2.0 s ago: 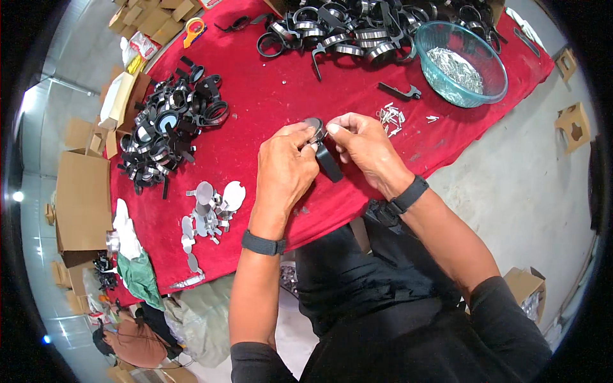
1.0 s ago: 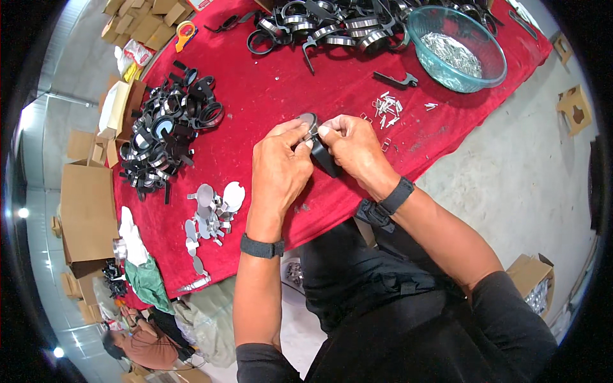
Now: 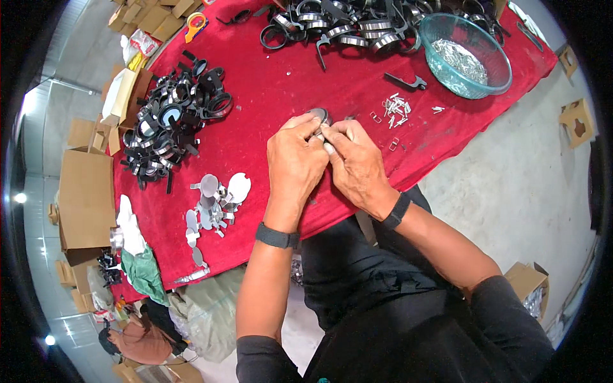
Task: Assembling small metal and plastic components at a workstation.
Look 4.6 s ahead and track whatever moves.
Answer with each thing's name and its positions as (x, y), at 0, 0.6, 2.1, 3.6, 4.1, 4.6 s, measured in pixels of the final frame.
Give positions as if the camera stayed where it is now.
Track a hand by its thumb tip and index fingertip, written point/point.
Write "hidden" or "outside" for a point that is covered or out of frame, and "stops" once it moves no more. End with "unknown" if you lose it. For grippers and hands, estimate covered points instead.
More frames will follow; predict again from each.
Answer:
black and steel ring with handle: (320, 124) (326, 133) (333, 131) hidden hidden hidden
black and steel ring with handle: (330, 36) (330, 36) (330, 36) (330, 36) (311, 44) (315, 132)
black plastic handle piece: (405, 83) (397, 77) (336, 124) (413, 78) (406, 85) (406, 85)
left hand: (316, 134)/(316, 117) (330, 149)/(320, 114) (340, 145)/(318, 111) (317, 71)/(293, 53) (331, 64)/(331, 69) (330, 161)/(330, 160)
right hand: (328, 145)/(323, 129) (406, 84)/(400, 71) (351, 129)/(352, 122) (415, 97)/(419, 70) (418, 91)/(415, 76) (334, 136)/(334, 118)

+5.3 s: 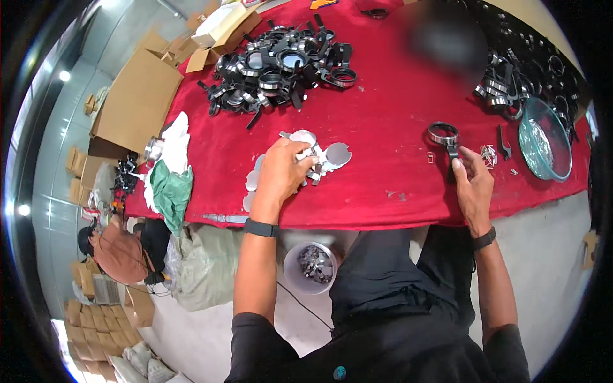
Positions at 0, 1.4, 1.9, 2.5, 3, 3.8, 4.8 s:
black and steel ring with handle: (445, 141) (453, 136) (437, 137) (442, 138) (443, 137) (429, 139) (406, 152)
round metal lid with tab: (305, 153) (436, 135) (437, 127) (447, 129) (447, 130) (424, 120) (406, 140)
left hand: (314, 160)/(307, 146) (421, 133)/(423, 138) (432, 142)/(422, 113) (441, 145)/(434, 122) (445, 146)/(439, 122) (420, 136)/(417, 117) (403, 183)/(402, 135)
right hand: (457, 161)/(462, 149) (446, 168)/(454, 151) (451, 130)/(453, 125) (456, 142)/(455, 136) (459, 142)/(456, 138) (432, 115)/(425, 114) (431, 158)/(438, 150)

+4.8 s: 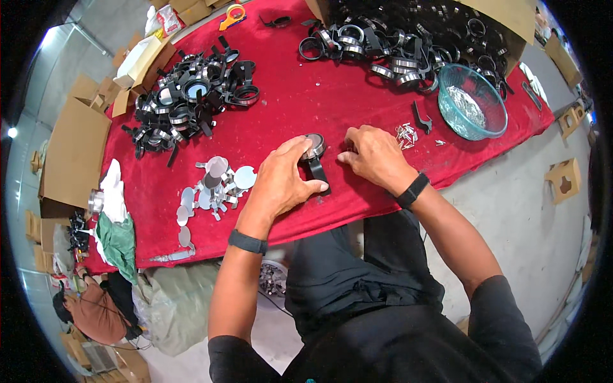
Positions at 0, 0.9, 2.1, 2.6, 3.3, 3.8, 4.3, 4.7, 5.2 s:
black and steel ring with handle: (314, 155) (348, 146) stops
round metal lid with tab: (313, 143) (347, 133) stops
small metal pin: hidden hidden hidden hidden (438, 146) (413, 144) (347, 149) stops
small wire spring: hidden (358, 147) (343, 145) hidden hidden hidden hidden hidden hidden
left hand: (321, 186)/(309, 140) (350, 164)/(344, 131) (340, 147)/(342, 135) (342, 149)/(342, 135) (337, 150)/(341, 135) stops
right hand: (345, 154)/(351, 144) (366, 148)/(361, 142) (357, 151)/(353, 144) (402, 163)/(402, 154) (446, 146)/(447, 144) (419, 148)/(416, 139) (355, 150)/(347, 149) stops

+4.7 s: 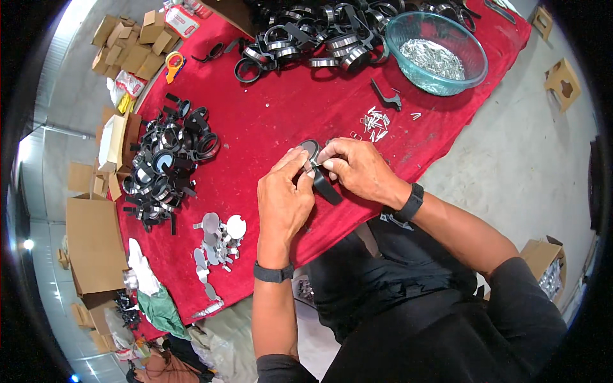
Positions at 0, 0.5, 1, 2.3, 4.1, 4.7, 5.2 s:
black and steel ring with handle: (313, 163) (314, 162) (312, 162) (313, 160) (318, 155) (314, 149) (320, 150)
black plastic handle piece: (385, 97) (385, 97) (385, 97) (385, 97) (327, 135) (325, 145) (372, 98)
left hand: (303, 173)/(303, 153) (303, 174)/(303, 152) (304, 174)/(304, 151) (304, 176)/(304, 155) (332, 179)/(311, 144) (327, 158)/(315, 140) (338, 172)/(311, 138)
right hand: (329, 163)/(322, 162) (327, 161)/(320, 164) (327, 161)/(318, 162) (326, 173)/(318, 166) (336, 140)/(337, 131) (324, 151)/(336, 141) (378, 105)/(370, 96)

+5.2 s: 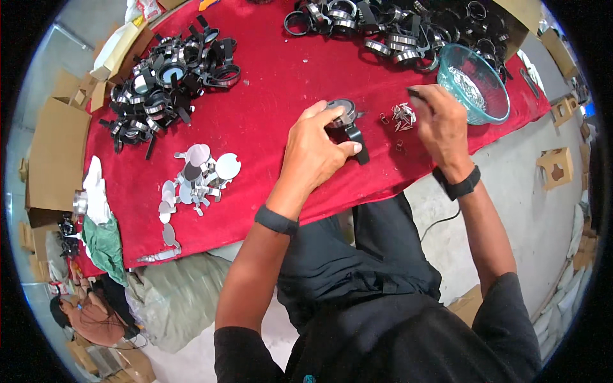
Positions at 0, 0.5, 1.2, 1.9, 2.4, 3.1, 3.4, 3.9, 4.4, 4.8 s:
black and steel ring with handle: (346, 120) (324, 133) hidden hidden hidden hidden hidden hidden hidden hidden
black and steel ring with handle: hidden hidden hidden hidden (341, 47) (326, 222) (339, 239) (352, 100) (332, 115) (328, 112)
round metal lid with tab: (340, 109) (318, 124) hidden hidden hidden hidden hidden hidden hidden hidden
round metal lid with tab: (169, 235) (169, 235) (169, 235) (169, 235) (169, 235) (169, 235) (169, 235) (167, 232) (194, 220) (220, 207)
black plastic handle piece: (416, 94) (428, 113) (428, 116) (428, 99) hidden hidden hidden hidden hidden hidden
left hand: (356, 147)/(340, 107) (330, 149)/(302, 123) (245, 69)/(243, 69) (365, 59)/(367, 35) (326, 28)/(334, 47) (319, 187)/(323, 189) (333, 204)/(334, 203) (176, 227)/(158, 223) (170, 239)/(163, 237) (211, 220)/(209, 217)
right hand: (415, 102)/(413, 92) (428, 117)/(429, 107) (430, 119)/(429, 109) (422, 120)/(422, 105) (419, 118)/(424, 96) (358, 229)/(356, 206) (364, 267)/(362, 245) (369, 134)/(368, 123) (363, 144)/(363, 130) (314, 202)/(311, 183)

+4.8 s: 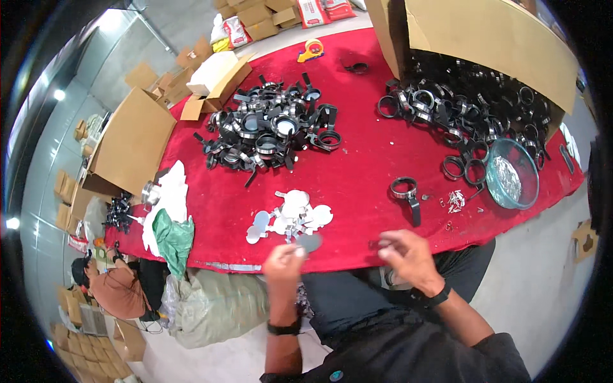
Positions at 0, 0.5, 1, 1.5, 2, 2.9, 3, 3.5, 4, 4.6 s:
black and steel ring with handle: (406, 192) (406, 192) (406, 192) (405, 192) (395, 207) (395, 208) (396, 208) (399, 207) (398, 210) (390, 216)
round metal lid with tab: (308, 242) (394, 214) (413, 215) (431, 218) (428, 205) (398, 197) (399, 197) (401, 200) (396, 202) (387, 208)
left hand: (297, 250)/(294, 247) (388, 226)/(388, 226) (407, 224)/(409, 226) (399, 204)/(398, 187) (393, 216)/(383, 194) (398, 214)/(385, 192) (399, 214)/(386, 193) (401, 214)/(391, 193) (391, 213)/(389, 197) (377, 198)/(379, 197)
right hand: (382, 254)/(382, 239) (401, 247)/(410, 228) (424, 232)/(417, 226) (444, 224)/(445, 218) (440, 216)/(441, 209) (409, 210)/(410, 203) (409, 209)/(410, 203) (410, 214)/(411, 207) (404, 199)/(405, 208) (394, 204)/(394, 208)

